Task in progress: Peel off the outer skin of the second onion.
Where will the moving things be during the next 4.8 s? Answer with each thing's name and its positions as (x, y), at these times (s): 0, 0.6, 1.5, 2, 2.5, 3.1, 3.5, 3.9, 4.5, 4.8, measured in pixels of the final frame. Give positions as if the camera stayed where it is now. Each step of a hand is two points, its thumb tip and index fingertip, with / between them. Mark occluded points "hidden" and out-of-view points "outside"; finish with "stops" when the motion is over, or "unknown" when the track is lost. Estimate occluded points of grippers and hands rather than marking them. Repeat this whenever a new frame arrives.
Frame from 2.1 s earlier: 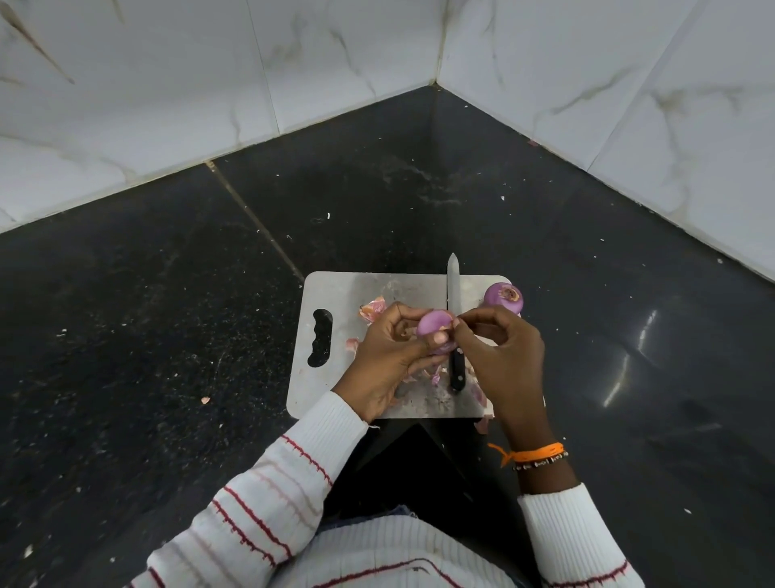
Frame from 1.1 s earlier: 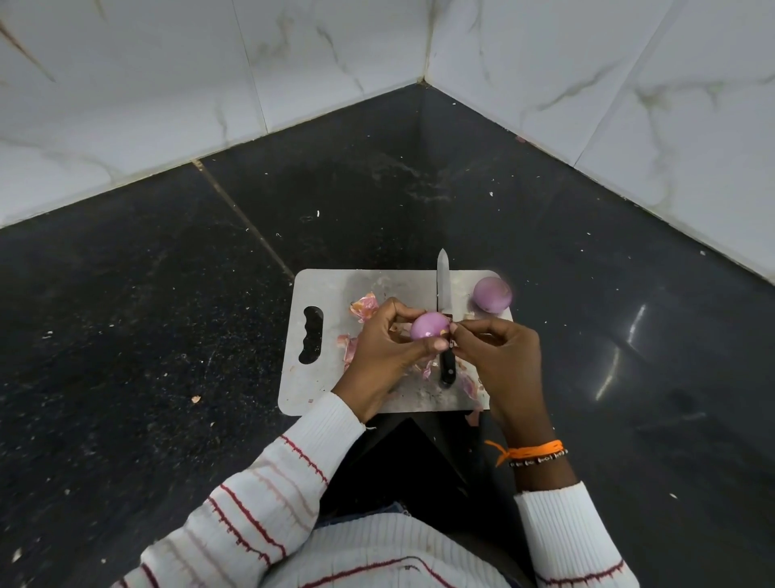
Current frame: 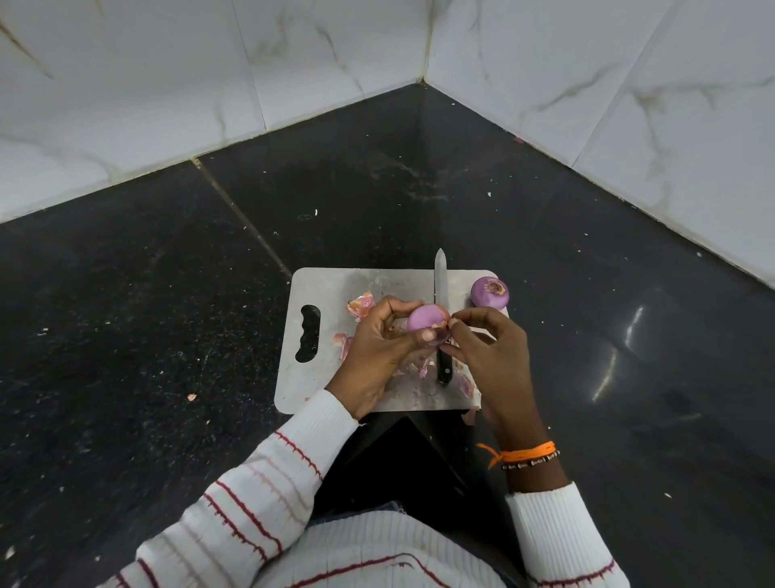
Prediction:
purple onion: (427, 324) (429, 326) (428, 330) (437, 326) (433, 330) (437, 333) (446, 334) (432, 329) stops
left hand: (439, 332)/(428, 308) (439, 335)/(428, 312) (436, 329)/(428, 315) (428, 316)/(440, 305) (432, 321)/(439, 310) (433, 326)/(440, 312) (435, 330)/(449, 311) (429, 329)/(441, 306) stops
right hand: (449, 322)/(447, 318) (446, 324)/(447, 318) (452, 321)/(453, 325) (475, 334)/(465, 321) (453, 326)/(452, 315) (463, 316)/(457, 319) (466, 332)/(468, 334) (456, 324)/(453, 319) (463, 330)/(456, 324) (452, 327)/(451, 321)

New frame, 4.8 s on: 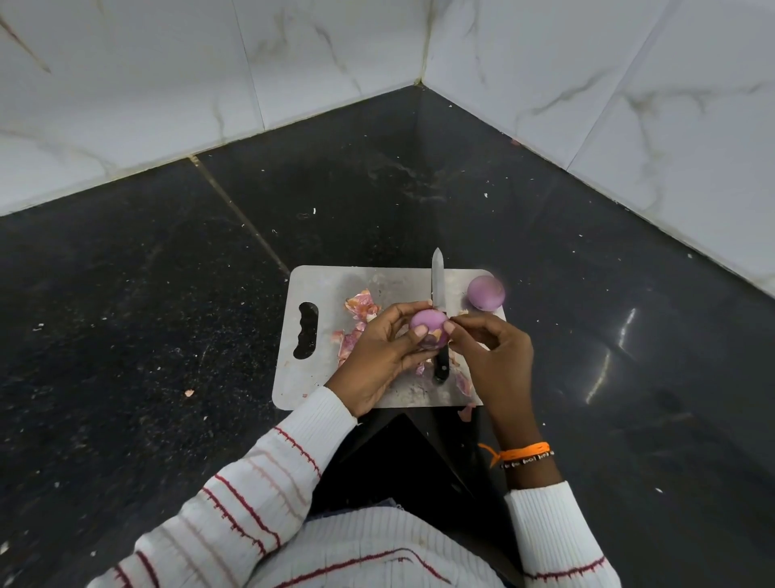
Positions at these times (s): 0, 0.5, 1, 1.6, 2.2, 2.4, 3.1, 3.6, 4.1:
left hand: (429, 328)/(437, 308) (432, 331)/(436, 308) (431, 333)/(443, 311) (440, 346)/(436, 305) stops
right hand: (449, 325)/(448, 318) (454, 325)/(452, 322) (476, 315)/(457, 321) (459, 340)/(459, 338) (440, 328)/(443, 324) (452, 335)/(446, 328) (453, 333)/(447, 328) (443, 333)/(443, 330) (441, 329)/(439, 327)

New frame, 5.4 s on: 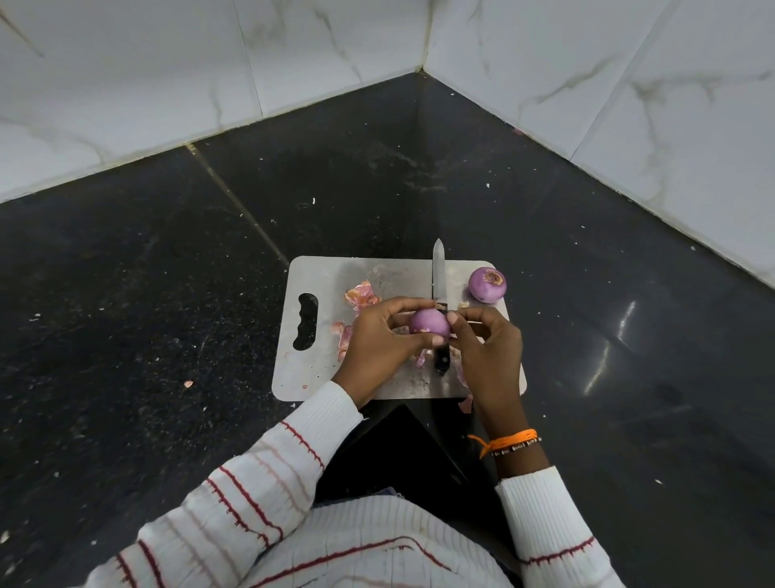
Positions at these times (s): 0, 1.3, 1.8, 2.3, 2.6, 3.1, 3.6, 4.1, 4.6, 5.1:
left hand: (441, 337)/(435, 301) (426, 309)/(420, 309) (433, 314)/(422, 310) (437, 319)/(426, 314) (436, 314)/(425, 310) (429, 309)/(423, 307) (430, 309)/(427, 302) (429, 309)/(429, 309) (425, 303)/(431, 304) (430, 303)/(432, 300)

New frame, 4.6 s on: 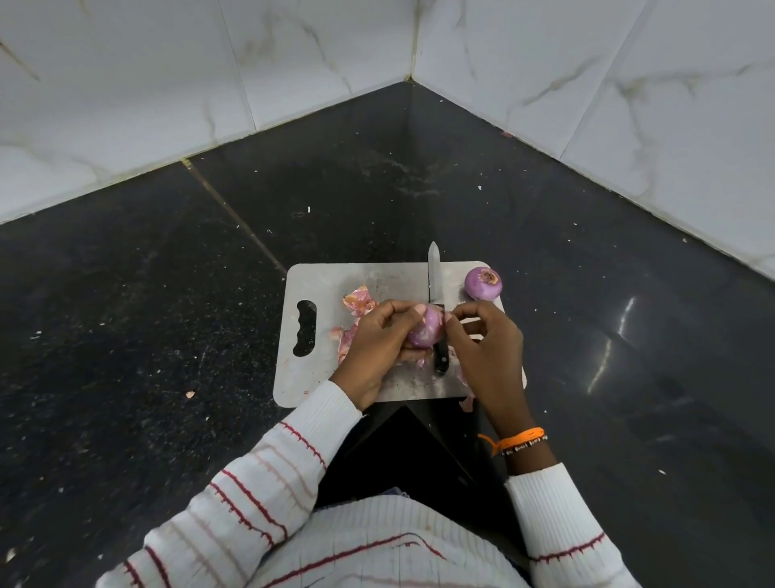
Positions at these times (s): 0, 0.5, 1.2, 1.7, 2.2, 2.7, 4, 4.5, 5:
purple onion: (424, 325) (425, 322) (427, 321) (430, 326) (431, 328) (440, 322) (429, 322) (438, 333) (425, 314)
left hand: (422, 305)/(428, 306) (427, 304)/(429, 301) (434, 313)/(433, 295) (436, 317)/(437, 300) (437, 320)/(437, 305) (439, 318)/(443, 299) (423, 312)/(430, 303) (431, 323)/(441, 315) (418, 305)/(431, 292)
right hand: (448, 315)/(447, 316) (447, 305)/(447, 313) (446, 311)/(444, 307) (460, 315)/(454, 314) (455, 312)/(452, 318) (476, 329)/(464, 317) (465, 298)/(460, 324) (462, 315)/(462, 320) (462, 313)/(454, 305)

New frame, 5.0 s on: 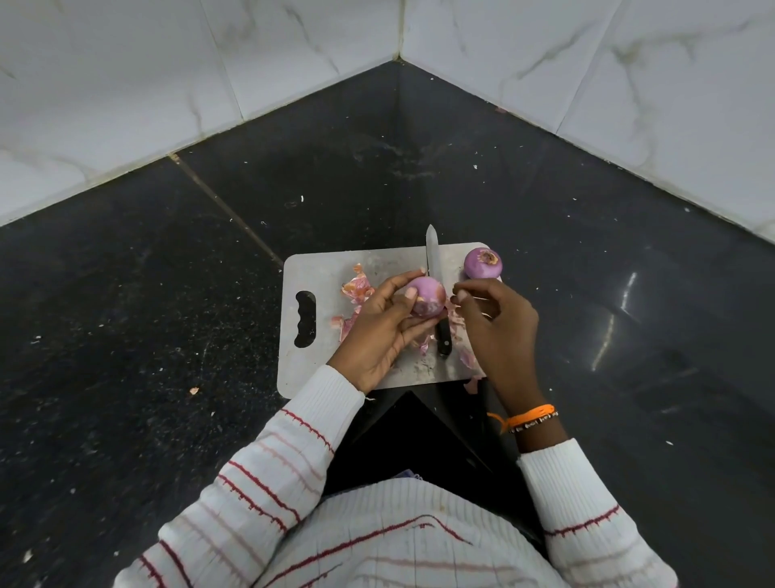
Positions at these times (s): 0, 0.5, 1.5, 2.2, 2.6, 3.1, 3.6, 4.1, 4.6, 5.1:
purple onion: (425, 297) (431, 305) (433, 304) (440, 307) (436, 309) (433, 313) (432, 313) (432, 303) (425, 290) (438, 293)
left hand: (418, 289)/(430, 275) (424, 299)/(435, 283) (419, 292)/(433, 282) (429, 295)/(443, 280) (432, 300)/(442, 285) (429, 307)/(441, 291) (429, 305)/(440, 290) (418, 293)/(433, 283) (414, 271)/(427, 275) (411, 272)/(415, 288)
right hand: (462, 295)/(455, 286) (448, 300)/(450, 304) (467, 303)/(467, 306) (481, 307)/(471, 298) (457, 296)/(457, 301) (458, 308)/(455, 314) (455, 292)/(449, 313) (460, 287)/(464, 298) (443, 274)/(435, 257) (442, 299)/(431, 276)

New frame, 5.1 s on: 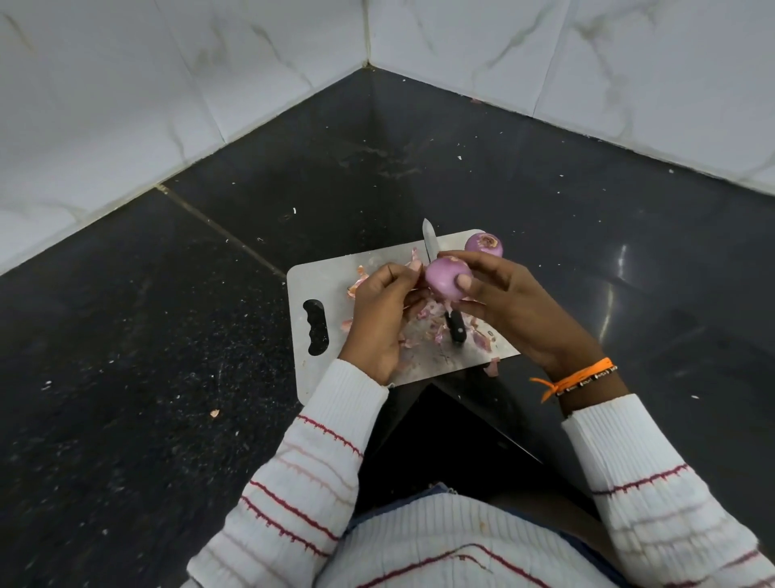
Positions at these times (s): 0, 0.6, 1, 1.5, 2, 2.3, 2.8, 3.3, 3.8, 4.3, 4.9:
purple onion: (448, 279) (444, 278) (444, 294) (447, 295) (448, 298) (456, 292) (457, 290) (463, 290) (464, 287) (459, 285) (455, 289)
left hand: (418, 263)/(424, 278) (448, 291)/(422, 261) (430, 286)/(430, 281) (453, 303)/(438, 275) (440, 287)/(443, 276) (441, 275)/(449, 274) (437, 272)/(441, 274) (424, 270)/(427, 259) (469, 288)/(456, 265) (453, 274)/(453, 266) (420, 270)/(423, 275)
right hand: (453, 284)/(438, 263) (432, 254)/(427, 284) (444, 267)/(426, 288) (452, 273)/(433, 283) (453, 272)/(432, 288) (460, 265)/(437, 286) (461, 259)/(441, 281) (475, 271)/(459, 272) (471, 269)/(452, 272) (462, 269)/(451, 270) (456, 275)/(450, 278)

